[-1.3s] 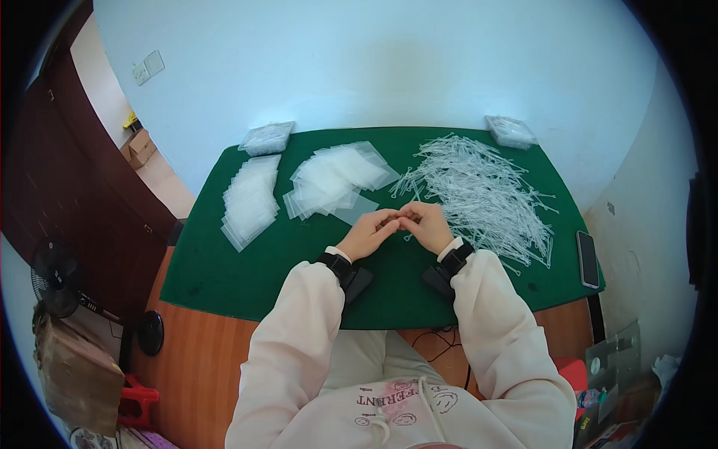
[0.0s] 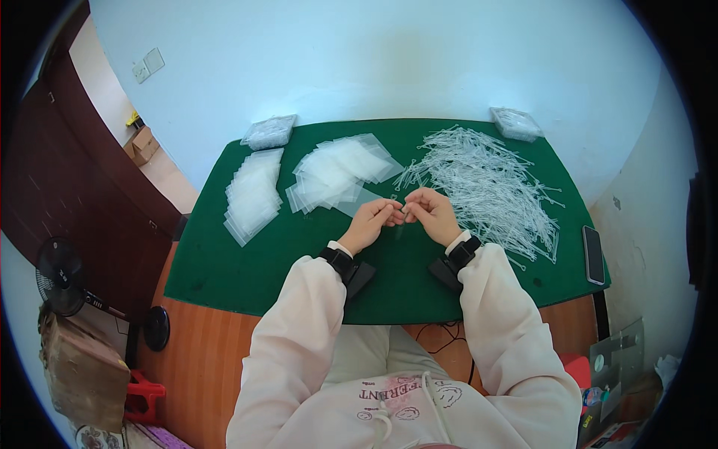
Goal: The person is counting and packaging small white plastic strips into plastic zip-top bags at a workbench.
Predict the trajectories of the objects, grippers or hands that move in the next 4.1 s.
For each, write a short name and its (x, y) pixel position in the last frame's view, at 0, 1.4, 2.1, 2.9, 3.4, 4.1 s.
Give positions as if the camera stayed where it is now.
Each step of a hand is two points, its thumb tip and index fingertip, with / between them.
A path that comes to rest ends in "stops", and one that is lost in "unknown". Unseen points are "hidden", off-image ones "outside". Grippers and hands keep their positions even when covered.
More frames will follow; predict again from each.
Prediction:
bundle of white plastic strips: (398, 213) (366, 188) (390, 220) (403, 225) (403, 220) (383, 207)
left hand: (391, 205)/(400, 207) (367, 199)/(377, 200) (387, 215)/(396, 216) (401, 230)/(410, 236) (399, 228)/(407, 233) (382, 210)/(392, 212)
right hand: (409, 207)/(406, 203) (417, 221)/(419, 221) (407, 229)/(404, 227) (410, 222)/(410, 214) (440, 214)/(440, 208) (424, 209)/(421, 202)

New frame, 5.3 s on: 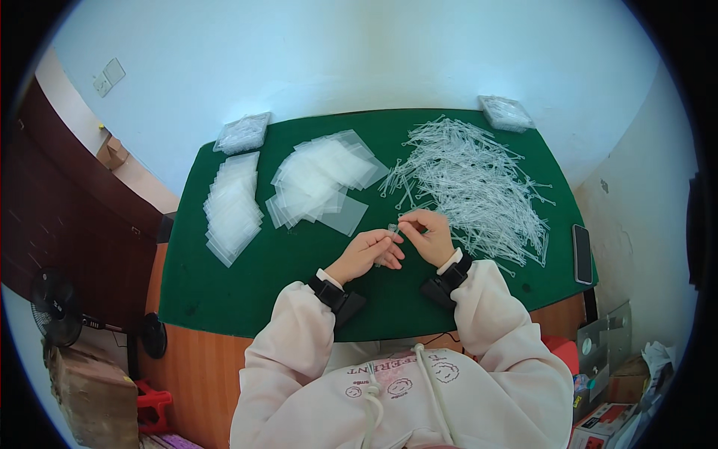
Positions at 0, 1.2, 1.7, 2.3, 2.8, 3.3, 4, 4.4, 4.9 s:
bundle of white plastic strips: (392, 233) (371, 214) (370, 213) (367, 213) (364, 212) (385, 226) (391, 232) stops
left hand: (389, 239)/(401, 242) (373, 223)/(383, 222) (371, 222)/(383, 222) unknown
right hand: (404, 225)/(402, 222) (424, 214)/(424, 214) (421, 208)/(423, 205) (417, 210)/(419, 206) (402, 237)/(397, 235) (403, 229)/(401, 223) stops

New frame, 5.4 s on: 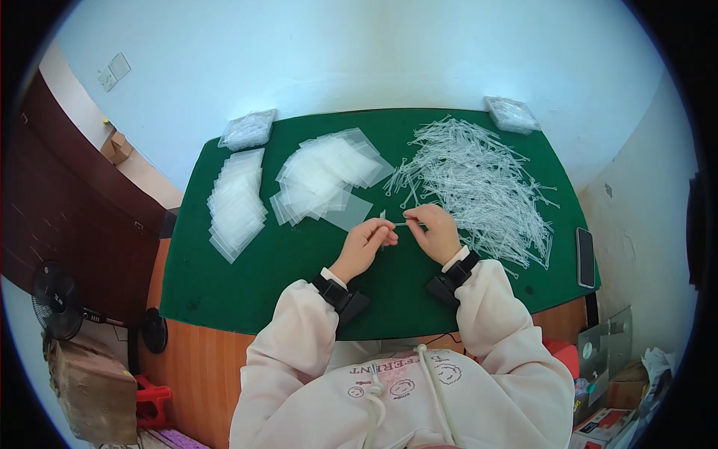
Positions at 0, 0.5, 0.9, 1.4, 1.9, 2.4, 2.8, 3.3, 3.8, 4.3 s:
bundle of white plastic strips: (383, 222) (367, 210) (375, 216) (385, 225) (396, 238) (393, 225) (391, 225) (388, 221) (393, 229) (397, 236)
left hand: (389, 232)/(397, 233) (372, 216)/(379, 216) unknown
right hand: (412, 222)/(410, 216) (414, 234)/(413, 236) (419, 241)/(418, 241) (405, 233)/(403, 224) (406, 232)/(402, 223) (432, 243)/(427, 211) (441, 219)/(441, 218) (424, 214)/(422, 207) (412, 228)/(408, 225) (411, 229)/(407, 225)

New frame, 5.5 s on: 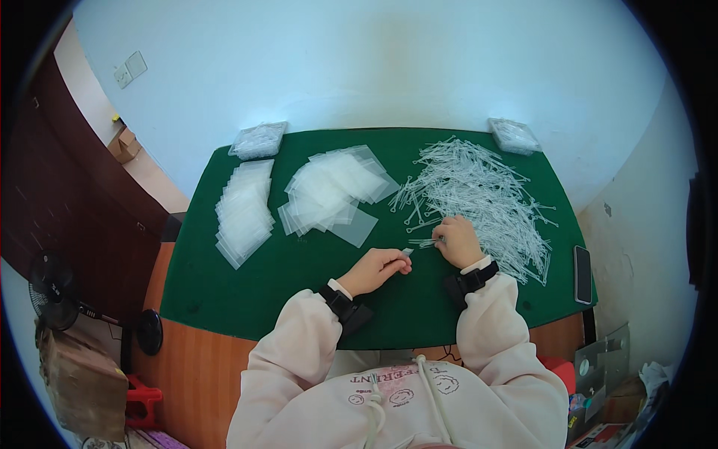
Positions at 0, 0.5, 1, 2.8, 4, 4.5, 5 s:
bundle of white plastic strips: (406, 254) (391, 234) (390, 238) (396, 240) (380, 228) (399, 241) (403, 250)
left hand: (404, 264)/(408, 267) (395, 249)/(399, 249) (391, 244)/(394, 244) (397, 252)/(400, 251) (385, 240)/(389, 238) (398, 254)/(403, 254) (404, 261)/(408, 258)
right hand: (440, 243)/(438, 237) (426, 235)/(427, 232) (412, 253)/(409, 250) (437, 246)/(435, 241) (409, 263)/(407, 258) (414, 245)/(412, 237) (412, 249)/(410, 243)

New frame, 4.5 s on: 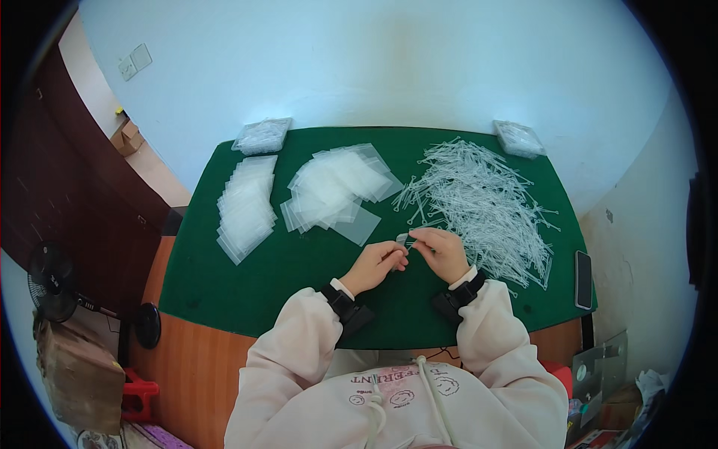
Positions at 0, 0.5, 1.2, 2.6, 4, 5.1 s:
bundle of white plastic strips: (402, 241) (405, 250) (393, 238) (403, 244) (401, 251) (337, 210)
left hand: (400, 254)/(405, 255) (405, 261)/(410, 258) (394, 248)/(396, 247) (402, 258)/(407, 256) (400, 258)/(402, 252) (330, 204)/(335, 201)
right hand: (416, 246)/(415, 237) (414, 250)/(413, 243) (433, 245)/(431, 237) (417, 244)/(417, 237) (403, 255)/(406, 252) (363, 257)/(359, 227)

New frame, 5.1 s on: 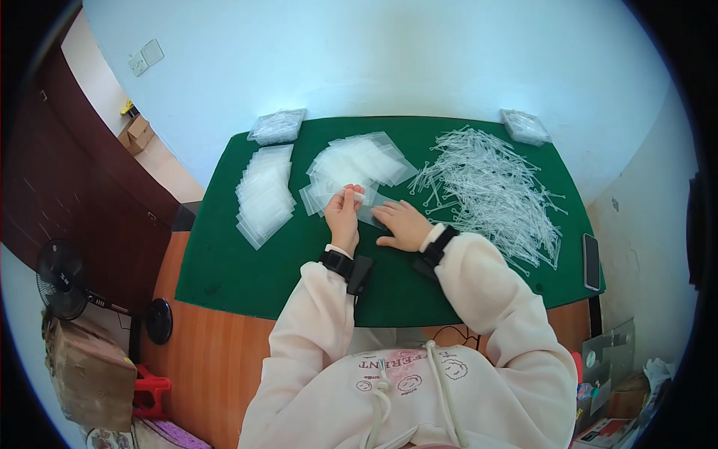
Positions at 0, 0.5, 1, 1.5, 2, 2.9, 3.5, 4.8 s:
bundle of white plastic strips: (355, 194) (373, 201) (377, 203) (385, 209) (408, 235) (408, 249) (407, 230) (398, 219)
clear zip-top bag: (378, 211) (417, 227) (409, 223) (404, 220) (407, 276) (409, 259) (406, 226) (398, 219)
left hand: (348, 189)/(352, 186) (372, 195)/(377, 193) (379, 200)/(383, 198) (384, 205)/(390, 204) (409, 231)/(414, 237) (408, 246)/(405, 239) (399, 218)/(395, 215) (384, 207)/(387, 212)
right hand: (380, 239)/(376, 211) (426, 242)/(422, 215) (403, 236)/(408, 198) (397, 232)/(404, 196) (412, 216)/(407, 216) (412, 225)/(410, 226) (418, 210)/(412, 215) (460, 218)/(434, 208)

